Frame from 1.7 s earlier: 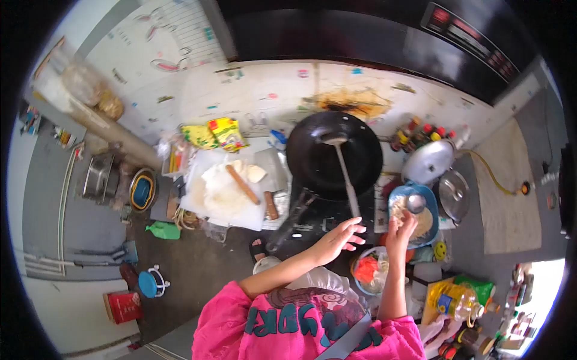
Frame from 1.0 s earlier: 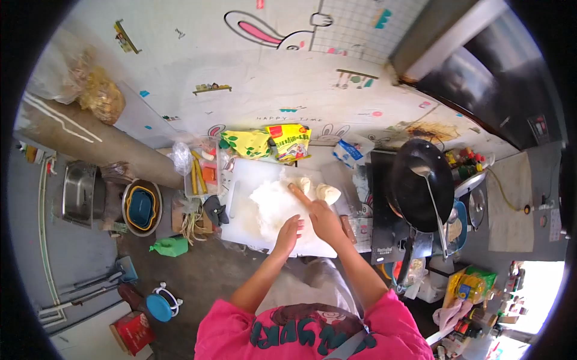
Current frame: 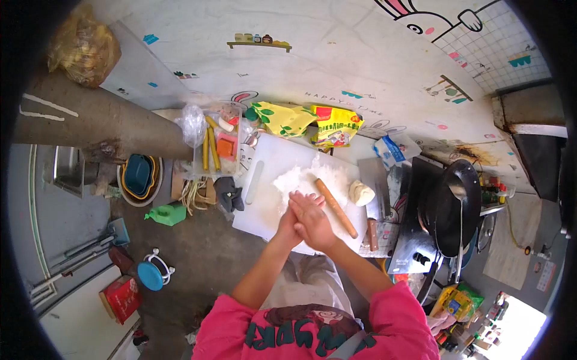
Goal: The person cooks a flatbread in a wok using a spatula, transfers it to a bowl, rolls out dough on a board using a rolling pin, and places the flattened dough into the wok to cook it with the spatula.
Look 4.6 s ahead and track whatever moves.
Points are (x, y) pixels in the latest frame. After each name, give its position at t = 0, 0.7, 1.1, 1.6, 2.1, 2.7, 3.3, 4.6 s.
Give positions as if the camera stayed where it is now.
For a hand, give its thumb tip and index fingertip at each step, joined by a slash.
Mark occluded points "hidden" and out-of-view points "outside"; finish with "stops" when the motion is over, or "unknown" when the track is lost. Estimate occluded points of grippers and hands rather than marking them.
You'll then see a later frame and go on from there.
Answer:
wooden rolling pin: (336, 208) (336, 208) (336, 208) (336, 208) (336, 208) (334, 202) (333, 201) (314, 202)
piece of white dough: hidden hidden hidden (313, 236) (306, 219) (298, 185) (302, 190) (312, 211)
left hand: (294, 199)/(312, 193) (298, 216)/(314, 209) (299, 211)/(319, 205) (300, 215)/(321, 206) (302, 208)/(307, 210) (303, 195)/(297, 174) (297, 187)/(296, 168) (303, 192)/(297, 169)
right hand: (295, 226)/(291, 201) (291, 236)/(291, 208) (305, 243)/(307, 215) (318, 225)/(313, 201) (313, 221)/(324, 200) (336, 221)/(344, 211) (338, 219)/(343, 211) (325, 215)/(328, 202)

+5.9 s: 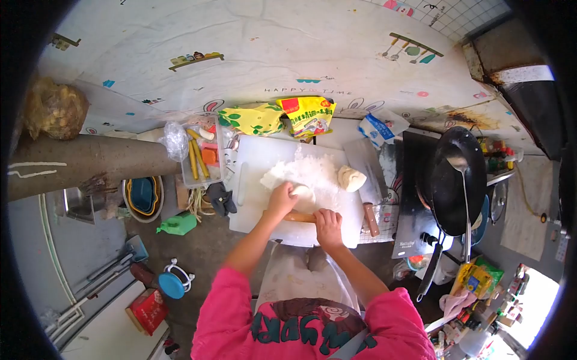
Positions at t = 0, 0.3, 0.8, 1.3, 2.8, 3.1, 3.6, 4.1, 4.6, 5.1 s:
wooden rolling pin: (301, 217) (298, 205) (293, 184) (299, 203) (304, 234) (305, 226) (296, 201) (302, 220) (300, 233) (298, 235)
piece of white dough: (301, 193) (298, 198) (298, 198) (298, 198) (300, 202) (300, 209) (298, 210) (298, 210) (303, 183) (298, 202)
left hand: (298, 198)/(292, 191) (282, 196)/(273, 178) (275, 162)/(262, 145) (289, 194)/(284, 173) (303, 215)/(308, 201) (290, 209)/(291, 196) (278, 186)/(266, 166) (290, 220)/(286, 201) (306, 185)/(306, 179) (290, 221)/(294, 215)
right hand: (319, 223)/(315, 212) (312, 211)/(314, 200) (305, 169)/(311, 158) (307, 201)/(320, 180) (323, 233)/(320, 226) (324, 226)/(321, 219) (311, 197)/(317, 185) (314, 224)/(318, 208) (311, 235)/(311, 226) (316, 234)/(315, 227)

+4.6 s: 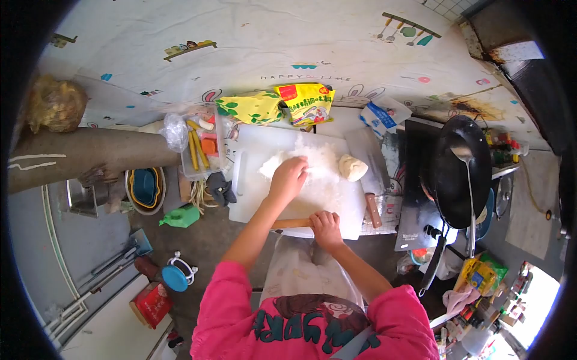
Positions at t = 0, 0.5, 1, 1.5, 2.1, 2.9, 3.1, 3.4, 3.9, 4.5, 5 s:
wooden rolling pin: (299, 223) (297, 226) (292, 192) (294, 198) (293, 220) (300, 185) (300, 203) (298, 209) (295, 222) (293, 178) (294, 207)
piece of white dough: (302, 171) (297, 191) (291, 193) (291, 193) (303, 194) (300, 188) (300, 188) (307, 190) (294, 195) stops
left hand: (305, 174)/(305, 168) (289, 211)/(294, 205) (276, 189)/(262, 171) (284, 199)/(272, 178) (290, 195)/(284, 191) (290, 167)/(277, 146) (291, 199)/(282, 177) (298, 188)/(298, 169) (280, 192)/(271, 180) (278, 153)/(271, 133) (283, 203)/(275, 181)
right hand: (312, 225)/(312, 217) (316, 224)/(315, 217) (303, 185)/(308, 172) (303, 200)/(313, 175) (318, 226)/(314, 213) (311, 180)/(317, 160) (306, 216)/(314, 192) (314, 221)/(311, 209) (316, 226)/(309, 216) (305, 155)/(311, 147) (309, 219)/(313, 198)

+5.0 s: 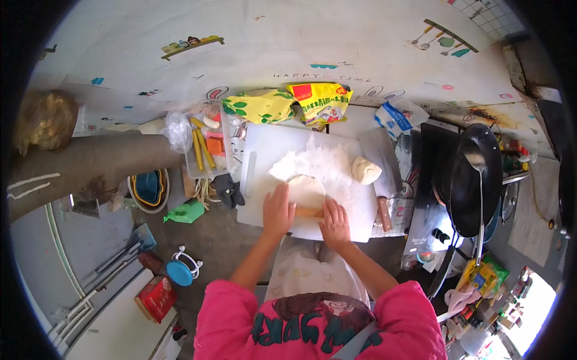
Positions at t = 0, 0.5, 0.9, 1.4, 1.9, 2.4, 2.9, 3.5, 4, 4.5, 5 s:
wooden rolling pin: (306, 211) (304, 231) (305, 230) (314, 226) (306, 186) (310, 198) (310, 193) (315, 208) (304, 243) (308, 233) (315, 180)
piece of white dough: (305, 195) (309, 184) (319, 162) (317, 185) (311, 194) (311, 194) (311, 194) (311, 194) (316, 197) stops
left hand: (294, 207)/(286, 185) (304, 189)/(304, 180) (339, 180)/(340, 168) (318, 199)/(319, 177) (289, 178)/(271, 161) (299, 203)/(282, 184) (299, 188)/(284, 168) (303, 204)/(295, 182) (318, 200)/(319, 192) (284, 210)/(274, 194) (298, 167)/(286, 147)
right hand: (320, 223)/(325, 202) (321, 233)/(319, 226) (325, 234)/(323, 226) (334, 226)/(329, 219) (317, 178)/(323, 163) (321, 201)/(329, 174) (317, 190)/(326, 166) (331, 213)/(333, 200) (321, 245)/(319, 238) (330, 234)/(326, 227) (327, 169)/(333, 151)

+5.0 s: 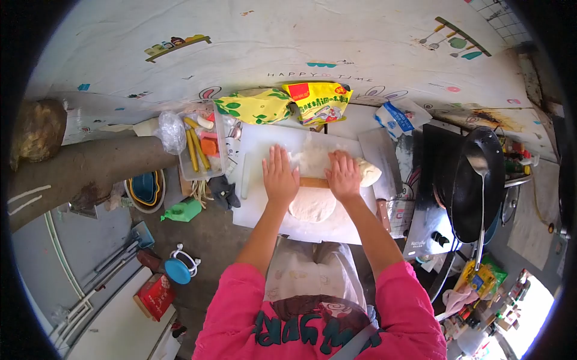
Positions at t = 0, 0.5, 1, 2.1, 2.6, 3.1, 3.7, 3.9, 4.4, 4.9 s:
wooden rolling pin: (312, 183) (306, 209) (315, 200) (300, 174) (303, 201) (294, 249) (307, 210) (308, 201) (308, 202) (304, 210)
piece of white dough: (312, 201) (308, 210) (315, 208) (299, 196) (299, 196) (320, 211) (304, 196) stops
left hand: (295, 169)/(282, 148) (290, 227)/(280, 206) (307, 200)/(305, 193) (279, 152)/(260, 135) (288, 191)/(282, 170) (318, 215)/(317, 207) (289, 218)/(290, 203) (288, 210)/(294, 199) (294, 208)/(285, 187) (294, 224)/(280, 205)
right hand: (324, 171)/(331, 152) (314, 232)/(327, 206) (328, 211)/(333, 197) (313, 154)/(321, 133) (323, 206)/(322, 194) (316, 247)/(313, 238) (329, 212)/(327, 200) (320, 221)/(317, 213) (316, 209)/(333, 182) (314, 230)/(330, 201)

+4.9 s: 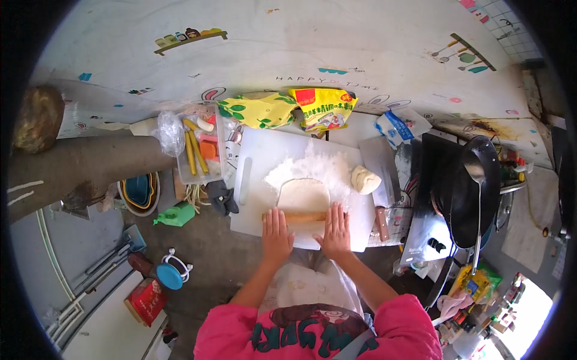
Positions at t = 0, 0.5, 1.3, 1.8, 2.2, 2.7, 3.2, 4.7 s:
wooden rolling pin: (304, 217) (302, 224) (303, 212) (299, 223) (304, 238) (310, 238) (315, 221) (304, 204)
piece of white dough: (303, 202) (303, 202) (303, 202) (303, 202) (310, 204) (309, 215) (310, 197) (305, 214)
left hand: (294, 231)/(280, 212) (291, 241)/(278, 221) (291, 217)/(277, 197) (288, 234)/(276, 212) (319, 195)/(328, 184) (318, 203)/(318, 201) (296, 195)/(300, 190) (286, 184)/(271, 163)
right hand: (313, 237)/(330, 208) (311, 253)/(326, 222) (312, 224)/(328, 195) (313, 243)/(318, 221) (317, 238)/(315, 233) (331, 235)/(334, 231) (335, 209)/(335, 207) (315, 190)/(322, 170)

